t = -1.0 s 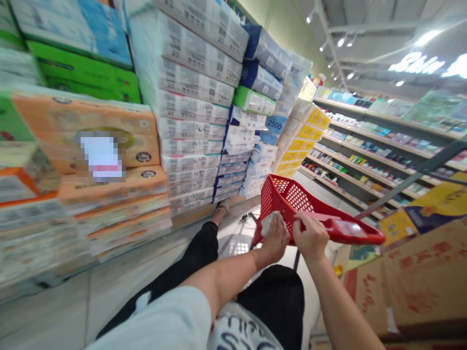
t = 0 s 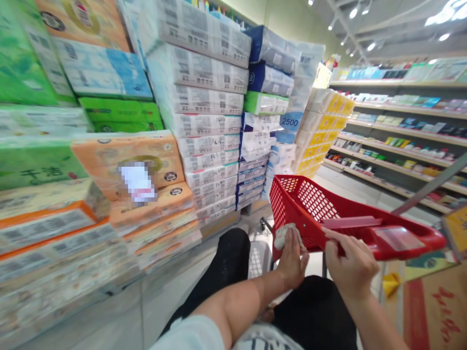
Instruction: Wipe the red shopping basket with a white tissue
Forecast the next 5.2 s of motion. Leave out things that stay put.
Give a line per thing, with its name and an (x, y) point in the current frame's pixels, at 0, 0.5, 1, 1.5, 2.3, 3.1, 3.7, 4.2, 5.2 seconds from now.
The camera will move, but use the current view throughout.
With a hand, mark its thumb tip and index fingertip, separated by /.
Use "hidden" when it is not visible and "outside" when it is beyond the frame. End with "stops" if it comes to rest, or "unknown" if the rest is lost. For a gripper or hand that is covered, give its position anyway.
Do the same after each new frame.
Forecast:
red shopping basket cart: (314, 212) (285, 196) (276, 191) (281, 188) (289, 188) (298, 189) (294, 191) stops
crumpled white tissue: (285, 236) (266, 230) (263, 226) (265, 221) (268, 226) (281, 223) (276, 225) (284, 223) (295, 221)
left hand: (308, 257)/(297, 232) (282, 248)/(275, 229) (281, 245)/(269, 224) (282, 238)/(272, 220) (282, 231)/(273, 217) (298, 237)/(287, 220) (292, 233)/(281, 219) (304, 240)/(293, 221) (315, 238)/(307, 220)
right hand: (336, 239)/(327, 231) (297, 227)/(292, 224) (290, 218)/(284, 214) (287, 219)/(287, 203) (299, 213)/(296, 205) (315, 213)/(310, 207) (315, 214)/(312, 207) (317, 227)/(325, 207) (318, 222)/(315, 205)

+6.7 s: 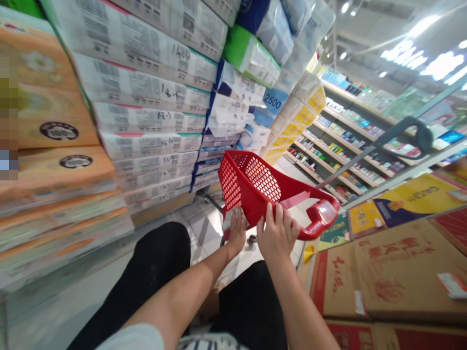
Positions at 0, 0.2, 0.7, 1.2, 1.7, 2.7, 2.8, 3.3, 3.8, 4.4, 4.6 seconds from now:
red shopping basket cart: (259, 190) (261, 190) (265, 192) (266, 194) (267, 195) (269, 191) (269, 191) (272, 190) (279, 187) (276, 185) (273, 183)
crumpled white tissue: hidden (239, 212) (245, 203) (242, 187) (241, 188) (247, 183) (241, 181) (248, 187) (248, 179) stops
left hand: (245, 221)/(242, 209) (255, 227)/(253, 211) (254, 210)/(253, 195) (256, 192)/(264, 189) (260, 195)/(266, 194) (260, 193)/(266, 192) (255, 187)/(260, 187) (258, 194)/(265, 192) (263, 191)/(266, 189) (257, 189)/(261, 184) (258, 190)/(261, 185)
right hand: (265, 216)/(270, 203) (265, 217)/(269, 204) (263, 216)/(268, 203) (263, 223)/(266, 206) (264, 223)/(267, 207) (264, 223)/(267, 206) (264, 223)/(267, 206) (275, 222)/(276, 211) (302, 219)/(299, 213) (294, 214)/(293, 209) (292, 214)/(292, 207)

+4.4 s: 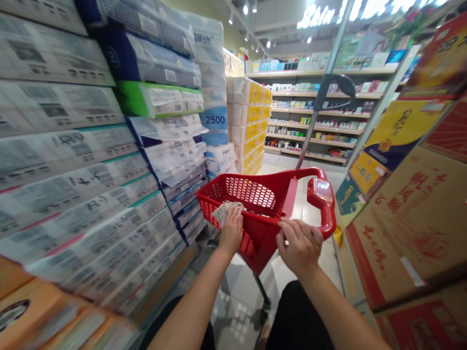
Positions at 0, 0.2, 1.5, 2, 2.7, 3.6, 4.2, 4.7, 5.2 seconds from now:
red shopping basket cart: (250, 206) (247, 205) (237, 203) (237, 204) (239, 199) (241, 194) stops
crumpled white tissue: (225, 211) (224, 211) (239, 219) (247, 224) (246, 217) (253, 215) (251, 214) (249, 213) (253, 210)
left hand: (239, 216)/(243, 206) (240, 217)/(243, 208) (243, 233)/(254, 220) (254, 237)/(260, 225) (252, 230)/(254, 217) (260, 225)/(257, 213) (253, 224)/(254, 212) (253, 223)/(253, 212) (246, 217)/(247, 200)
right hand: (283, 229)/(279, 223) (281, 229)/(277, 221) (277, 208)/(275, 202) (264, 214)/(262, 203) (270, 203)/(268, 196) (268, 205)/(268, 193) (266, 205)/(266, 193) (267, 206)/(266, 194) (261, 213)/(254, 209)

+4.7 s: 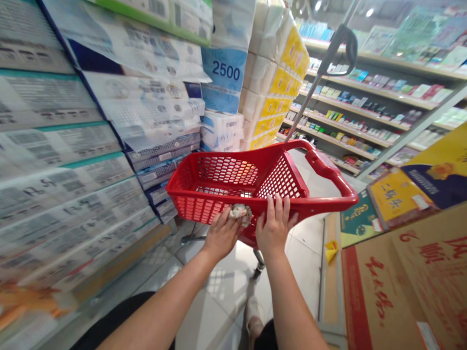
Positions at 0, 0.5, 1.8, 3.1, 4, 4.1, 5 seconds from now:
crumpled white tissue: (240, 214) (246, 217) (234, 236) (231, 222) (228, 227) stops
left hand: (242, 229)/(245, 214) (233, 222)/(241, 202) (221, 207)/(226, 199) (219, 210)/(230, 198) stops
right hand: (266, 215)/(269, 198) (255, 224)/(248, 215) (236, 229)/(232, 225) (237, 226)/(231, 220) (234, 229)/(227, 223) stops

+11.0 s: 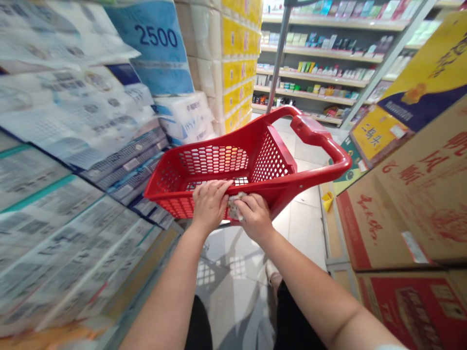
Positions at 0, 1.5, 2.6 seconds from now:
red shopping basket cart: (225, 176) (226, 174) (258, 170)
left hand: (226, 195)/(231, 183) (223, 205)/(227, 186) (266, 209)/(268, 184)
right hand: (236, 209)/(233, 204) (239, 211)/(234, 207) (249, 205)/(243, 194)

